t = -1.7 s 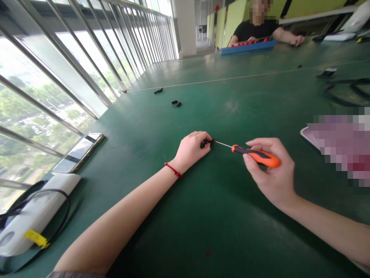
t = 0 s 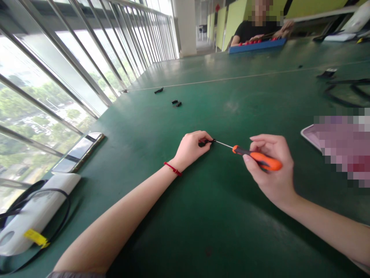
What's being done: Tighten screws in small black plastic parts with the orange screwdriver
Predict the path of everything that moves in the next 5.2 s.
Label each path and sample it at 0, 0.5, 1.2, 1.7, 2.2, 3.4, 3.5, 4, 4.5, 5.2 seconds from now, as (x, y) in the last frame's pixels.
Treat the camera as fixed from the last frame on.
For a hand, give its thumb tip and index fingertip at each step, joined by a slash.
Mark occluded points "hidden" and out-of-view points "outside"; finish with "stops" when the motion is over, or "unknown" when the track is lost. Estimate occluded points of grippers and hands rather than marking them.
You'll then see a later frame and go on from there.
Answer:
right hand: (244, 156)/(251, 143) (241, 157)/(246, 148) (241, 158)/(250, 143) (239, 157)/(243, 152) (244, 156)/(251, 145) (241, 158)/(248, 145) (239, 158)/(244, 152) (243, 156)/(248, 147) stops

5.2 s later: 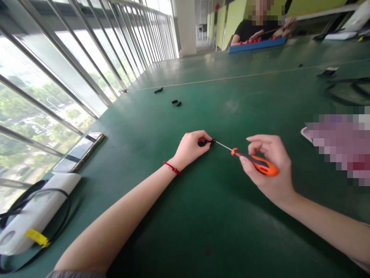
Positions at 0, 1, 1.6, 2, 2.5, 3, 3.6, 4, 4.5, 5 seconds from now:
orange and black screwdriver: (253, 161) (255, 157) (254, 157) (254, 153) (251, 161) (246, 156) (247, 155) (252, 158) stops
left hand: (209, 145)/(213, 142) (209, 145)/(213, 142) (209, 145)/(212, 143) (208, 144)/(212, 143) (209, 145)/(212, 142) (205, 142)/(204, 136) (207, 142)/(208, 140) (207, 142)/(209, 141) stops
right hand: (241, 158)/(247, 144) (242, 158)/(247, 146) (241, 158)/(244, 150) (243, 157)/(247, 146) (238, 161)/(241, 149) (236, 158)/(237, 153) (237, 158)/(238, 151) (241, 158)/(239, 156) stops

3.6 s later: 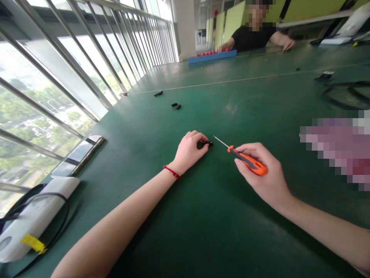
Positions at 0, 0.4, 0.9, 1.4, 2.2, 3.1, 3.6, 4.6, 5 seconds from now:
right hand: (236, 162)/(237, 154) (240, 162)/(239, 160) (240, 163)/(237, 160) (239, 164)/(237, 161) (235, 164)/(238, 158) (241, 160)/(243, 151) (239, 163)/(245, 147) (237, 162)/(240, 151) (238, 164)/(240, 153)

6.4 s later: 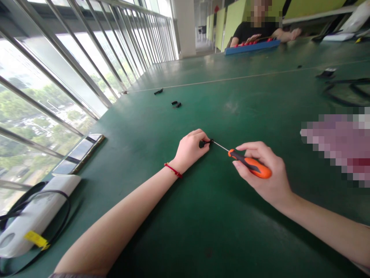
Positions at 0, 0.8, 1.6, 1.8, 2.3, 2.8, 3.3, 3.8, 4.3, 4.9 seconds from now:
right hand: (233, 163)/(238, 152) (233, 163)/(238, 152) (235, 162)/(238, 156) (237, 162)/(242, 146) (234, 162)/(237, 155) (238, 160)/(244, 143) (234, 162)/(238, 152) (240, 160)/(242, 147) (236, 163)/(242, 145) (235, 162)/(238, 153)

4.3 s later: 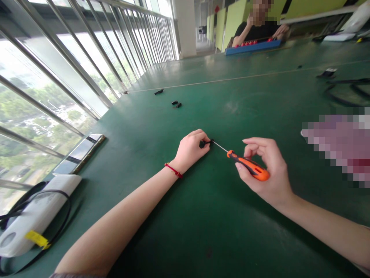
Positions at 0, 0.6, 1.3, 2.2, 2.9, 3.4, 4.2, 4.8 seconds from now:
right hand: (237, 164)/(243, 145) (236, 162)/(239, 153) (235, 162)/(238, 157) (238, 161)/(241, 149) (236, 161)/(238, 152) (239, 161)/(244, 144) (236, 163)/(241, 145) (238, 161)/(241, 149)

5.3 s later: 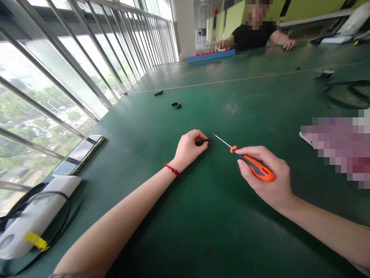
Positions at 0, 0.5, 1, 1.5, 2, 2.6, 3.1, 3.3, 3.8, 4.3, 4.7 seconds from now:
small black plastic part: (203, 141) (203, 142) (206, 144) (203, 143) (129, 137) (110, 147) (107, 148) (107, 148) (108, 147) (108, 147) (110, 144)
left hand: (206, 143)/(207, 142) (208, 143)/(209, 142) (211, 147)/(211, 146) (207, 145)/(209, 144) (131, 140)/(130, 138) (113, 150)/(108, 148) (105, 150)/(101, 147) (105, 149)/(101, 147) (106, 150)/(102, 148) (107, 151)/(103, 148) (111, 148)/(108, 145)
right hand: (240, 162)/(238, 156) (239, 162)/(238, 158) (239, 159)/(238, 155) (239, 158)/(237, 156) (238, 159)/(235, 157) (234, 163)/(232, 162) stops

